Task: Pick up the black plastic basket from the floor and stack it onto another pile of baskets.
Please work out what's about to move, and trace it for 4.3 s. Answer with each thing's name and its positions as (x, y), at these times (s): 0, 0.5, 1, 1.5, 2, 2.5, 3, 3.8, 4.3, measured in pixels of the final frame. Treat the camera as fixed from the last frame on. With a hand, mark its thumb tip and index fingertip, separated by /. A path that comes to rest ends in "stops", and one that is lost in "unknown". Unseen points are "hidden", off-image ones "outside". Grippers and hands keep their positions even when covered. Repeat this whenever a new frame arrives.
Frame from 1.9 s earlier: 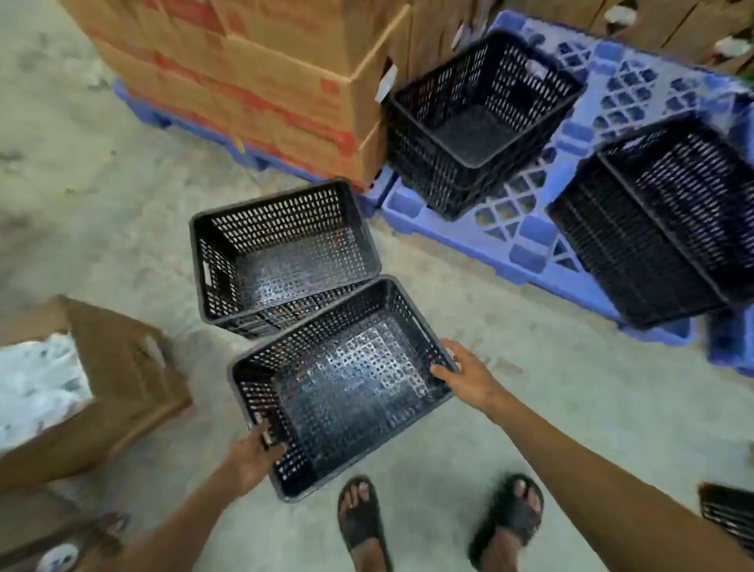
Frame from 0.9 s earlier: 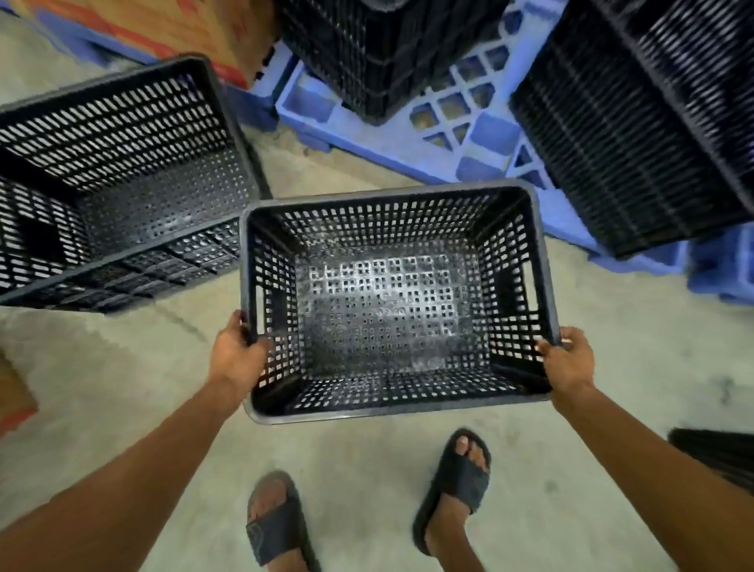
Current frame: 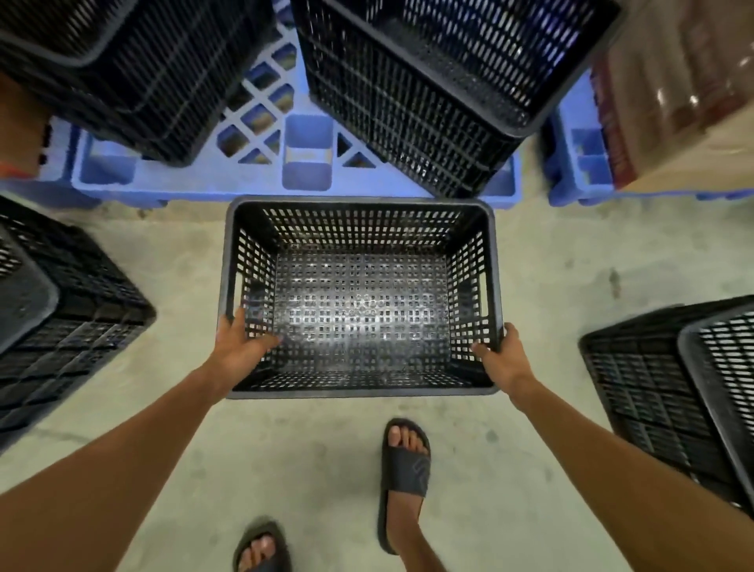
black plastic basket: (362, 301) (353, 270) stops
black plastic basket: (683, 389) (683, 389) (683, 389) (679, 396) (659, 399) (600, 314) (382, 282) (354, 264) (349, 243)
left hand: (280, 338)/(245, 307) (436, 441)/(419, 379) (743, 511)/(693, 439) (745, 402)/(679, 364) (704, 434)/(707, 413) (651, 443)/(580, 399) (263, 467)/(245, 439) (252, 461)/(279, 418) (267, 429)/(257, 407)
right hand: (474, 346)/(490, 334) (571, 480)/(602, 442) outside outside outside outside (671, 456)/(668, 372) (517, 460)/(501, 416) (501, 441)/(487, 402)

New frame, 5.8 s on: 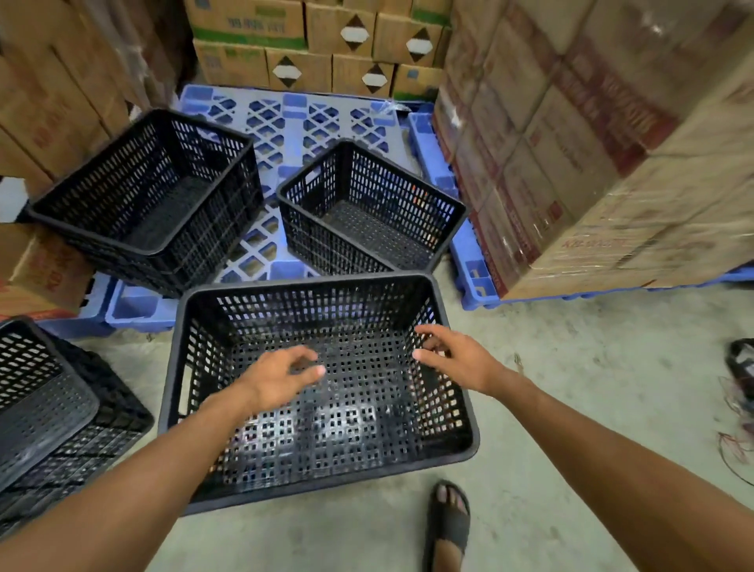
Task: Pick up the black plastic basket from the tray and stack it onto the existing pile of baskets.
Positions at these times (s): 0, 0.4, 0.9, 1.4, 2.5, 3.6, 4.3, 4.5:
black plastic basket: (368, 215) (368, 215) (381, 213) (393, 191) (329, 303) (313, 325) stops
left hand: (327, 369)/(321, 359) (359, 232)/(354, 228) (378, 242)/(359, 252) (382, 238)/(372, 223) (301, 433)/(297, 434) (153, 539)/(232, 469) (188, 528)/(237, 479) (194, 518)/(238, 476)
right hand: (414, 352)/(415, 329) (450, 262)/(460, 261) (423, 249)/(431, 258) (446, 242)/(450, 238) (563, 346)/(543, 315) (482, 466)/(397, 438) (444, 471)/(408, 438) (444, 467)/(409, 438)

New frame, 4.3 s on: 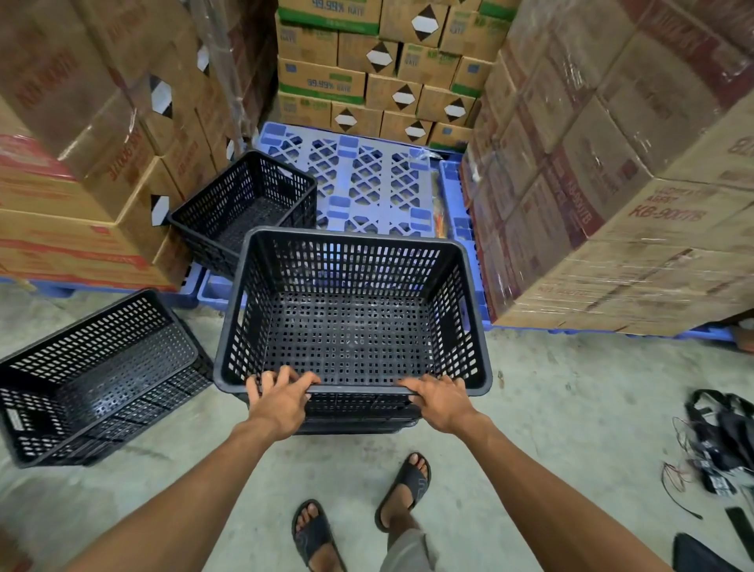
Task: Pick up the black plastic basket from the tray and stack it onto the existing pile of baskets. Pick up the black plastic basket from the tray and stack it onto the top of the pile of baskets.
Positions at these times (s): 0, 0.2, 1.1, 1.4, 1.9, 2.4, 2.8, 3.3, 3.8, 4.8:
black plastic basket: (353, 318) (355, 317) (364, 323) (364, 320) (388, 326) stops
black plastic basket: (242, 209) (242, 209) (242, 209) (242, 209) (242, 209) (242, 209) (242, 209) (242, 209) (254, 213) (216, 137)
left hand: (301, 392)/(319, 380) (304, 389)/(320, 378) (319, 388)/(328, 377) (321, 391)/(329, 379) (283, 358)/(289, 345) (134, 257)/(139, 252) (103, 204)/(107, 206) (180, 215)/(178, 221) (222, 239)/(216, 253) (147, 157)/(148, 150)
right hand: (412, 393)/(398, 379) (412, 392)/(398, 380) (423, 389)/(407, 378) (424, 388)/(408, 381) (374, 347)/(373, 329) (216, 223)/(231, 215) (177, 183)/(197, 183) (232, 206)/(249, 211) (256, 244)/(272, 241) (231, 146)/(257, 142)

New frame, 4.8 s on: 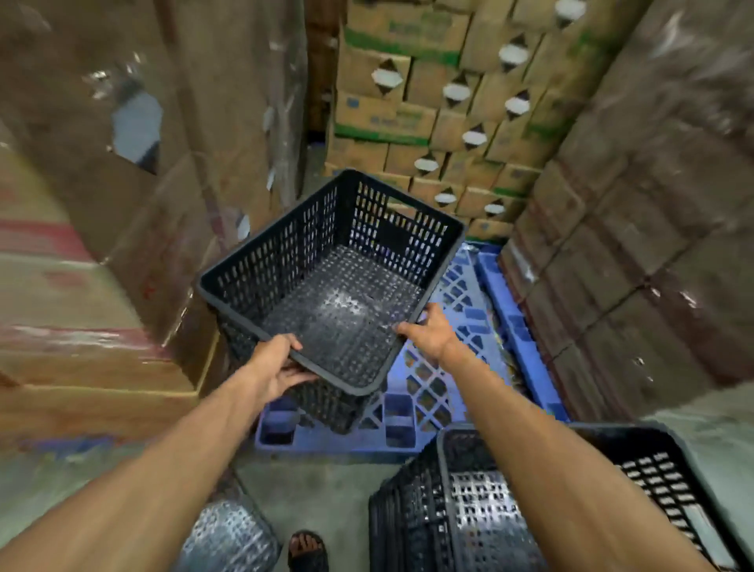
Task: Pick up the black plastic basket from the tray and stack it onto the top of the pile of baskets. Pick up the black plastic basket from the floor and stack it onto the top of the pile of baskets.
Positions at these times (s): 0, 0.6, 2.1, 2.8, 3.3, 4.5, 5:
black plastic basket: (336, 289) (523, 275) (580, 433) (536, 415) (532, 414) (536, 396) (536, 396)
left hand: (302, 352)/(304, 345) (530, 392)/(527, 384) outside outside outside outside outside
right hand: (397, 327)/(417, 313) outside outside outside outside outside outside

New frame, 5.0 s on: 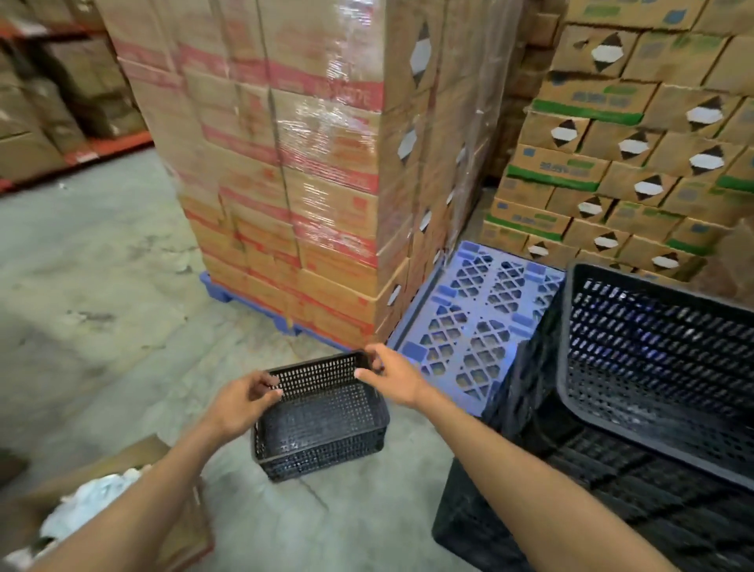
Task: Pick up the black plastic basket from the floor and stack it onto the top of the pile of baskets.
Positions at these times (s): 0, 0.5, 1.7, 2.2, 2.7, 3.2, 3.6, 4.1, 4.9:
black plastic basket: (320, 415) (320, 415) (319, 413) (322, 422) (317, 347) (318, 194) (487, 147) outside outside
left hand: (275, 400)/(274, 394) (264, 402)/(261, 402) (270, 455)/(246, 432) (252, 446)/(244, 441) (213, 367)/(200, 357) (132, 194)/(112, 183) (271, 54)/(249, 58) (653, 153)/(611, 162) outside
right hand: (353, 369)/(364, 350) (334, 373)/(349, 369) (372, 410)/(378, 391) (379, 398)/(381, 395) (399, 335)/(403, 331) (466, 171)/(473, 162) outside outside outside

